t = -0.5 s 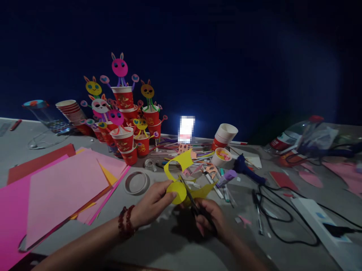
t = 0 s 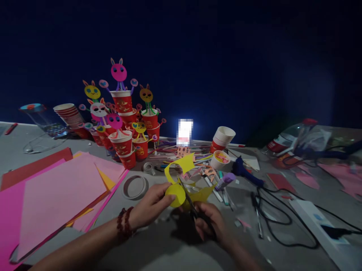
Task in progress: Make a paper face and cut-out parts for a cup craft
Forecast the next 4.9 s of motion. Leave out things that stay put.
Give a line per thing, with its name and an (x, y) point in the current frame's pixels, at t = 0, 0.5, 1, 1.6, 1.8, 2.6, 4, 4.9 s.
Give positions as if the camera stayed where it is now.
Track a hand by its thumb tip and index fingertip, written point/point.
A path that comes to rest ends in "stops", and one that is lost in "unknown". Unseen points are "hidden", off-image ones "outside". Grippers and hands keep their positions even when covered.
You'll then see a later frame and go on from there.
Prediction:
black-handled scissors: (193, 210) (193, 209) (194, 209) (193, 210) (193, 210) (192, 211) (198, 226) (192, 212)
yellow paper circle: (175, 196) (174, 195) (174, 194) (173, 194) (173, 195) (172, 196) (155, 187) hidden
yellow paper sheet with cut-outs: (186, 176) (184, 175) (184, 175) (184, 176) (184, 175) (184, 177) (168, 183) hidden
left hand: (177, 194)/(180, 203) (177, 194)/(179, 203) (176, 193)/(180, 201) (175, 193)/(178, 202) (174, 192)/(176, 199) (174, 194)/(177, 201) (155, 188)/(160, 189) unknown
right hand: (197, 220)/(198, 221) (197, 220)/(199, 222) (197, 219)/(199, 221) (197, 221)/(200, 221) (196, 220)/(200, 221) (196, 221)/(197, 222) (205, 256)/(198, 231) (184, 220)/(193, 220)

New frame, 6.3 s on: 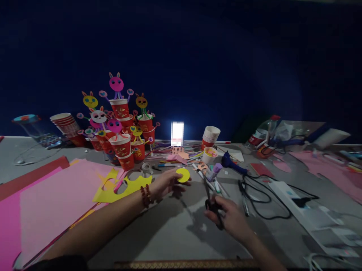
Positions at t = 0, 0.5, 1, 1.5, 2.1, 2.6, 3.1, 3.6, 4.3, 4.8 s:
black-handled scissors: (210, 202) (210, 209) (209, 210) (212, 207) stops
yellow paper circle: (182, 175) (170, 180) (172, 200) (177, 202) stops
left hand: (185, 177)/(190, 176) (171, 179)/(172, 181) (170, 200)/(170, 202) (171, 202)/(171, 193) (169, 216)/(177, 206) (168, 215)/(176, 207) (166, 198)/(171, 196) (159, 166)/(161, 165) (164, 163)/(165, 162) (161, 166)/(164, 163)
right hand: (204, 207)/(213, 209) (211, 214)/(218, 218) (218, 219)/(216, 213) (193, 212)/(189, 208) (185, 209)/(178, 200) (171, 228)/(175, 231) (161, 216)/(165, 222) (196, 182)/(194, 182) (193, 184)/(190, 185) (196, 186)/(194, 188)

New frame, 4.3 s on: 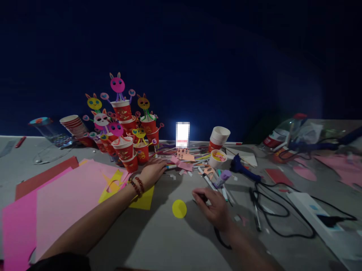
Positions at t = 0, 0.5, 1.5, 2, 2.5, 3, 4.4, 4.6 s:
white marker with black cap: (210, 184) (210, 184) (214, 190) (213, 199) (198, 207) (198, 197) (191, 174) (191, 174)
white marker with blue tip: (171, 166) (171, 166) (171, 166) (171, 166) (171, 166) (171, 166) (203, 197) (202, 201)
blue marker cap: (166, 168) (166, 168) (166, 168) (166, 168) (166, 168) hidden (184, 200) (184, 210)
left hand: (167, 167)/(169, 166) (164, 170)/(168, 167) (207, 177)/(208, 175) (189, 186)/(192, 186) (176, 213)/(177, 214) (164, 172)/(166, 171) (181, 203)/(181, 202) (184, 212)/(183, 218)
right hand: (196, 194)/(194, 194) (199, 198)/(197, 199) (190, 210)/(187, 212) (195, 196)/(197, 195) (182, 201)/(185, 210) (195, 191)/(190, 189) (184, 191)/(186, 198) (183, 197)/(187, 211)

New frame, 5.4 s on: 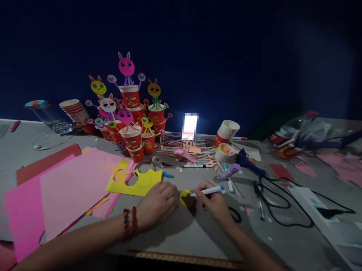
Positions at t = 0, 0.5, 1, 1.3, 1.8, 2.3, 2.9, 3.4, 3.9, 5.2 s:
white marker with blue tip: (208, 191) (201, 194) (198, 192) (198, 192) (198, 193) (198, 194) (198, 193) (199, 192) (200, 191) (208, 187)
left hand: (176, 202)/(180, 192) (179, 223)/(185, 207) (181, 227)/(185, 204) stops
right hand: (195, 188)/(198, 194) (190, 191)/(193, 196) (189, 191)/(191, 197) (189, 191)/(191, 197) (188, 191)/(191, 198) (189, 193)/(191, 199) (191, 194)/(193, 199) (191, 191)/(194, 198) (190, 190)/(193, 196) (198, 187)/(201, 191)

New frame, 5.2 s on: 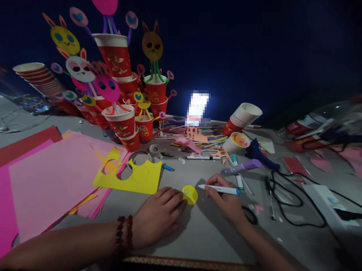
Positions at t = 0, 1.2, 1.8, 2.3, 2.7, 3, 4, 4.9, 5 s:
white marker with blue tip: (221, 189) (215, 197) (214, 198) (214, 199) (215, 199) (216, 199) stops
right hand: (205, 185)/(207, 190) (202, 190)/(204, 197) (201, 190)/(203, 197) (201, 192)/(203, 199) (202, 193)/(205, 200) (203, 194)/(205, 201) (204, 190)/(205, 197) stops

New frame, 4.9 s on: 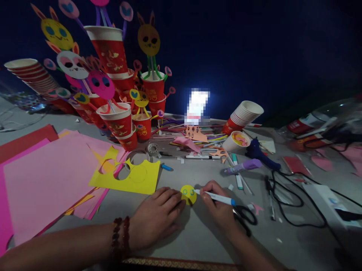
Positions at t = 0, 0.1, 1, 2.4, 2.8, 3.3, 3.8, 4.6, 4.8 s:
white marker with blue tip: (215, 196) (215, 197) (216, 197) (218, 196) (215, 199) (210, 199) (210, 198) (208, 199) (207, 199)
right hand: (202, 190)/(205, 197) (202, 190)/(204, 197) (203, 190)/(205, 197) (203, 189)/(205, 194) (202, 192)/(205, 200) (196, 192)/(197, 197) (196, 191)/(198, 196) (194, 193)/(196, 198) (194, 194)/(195, 199)

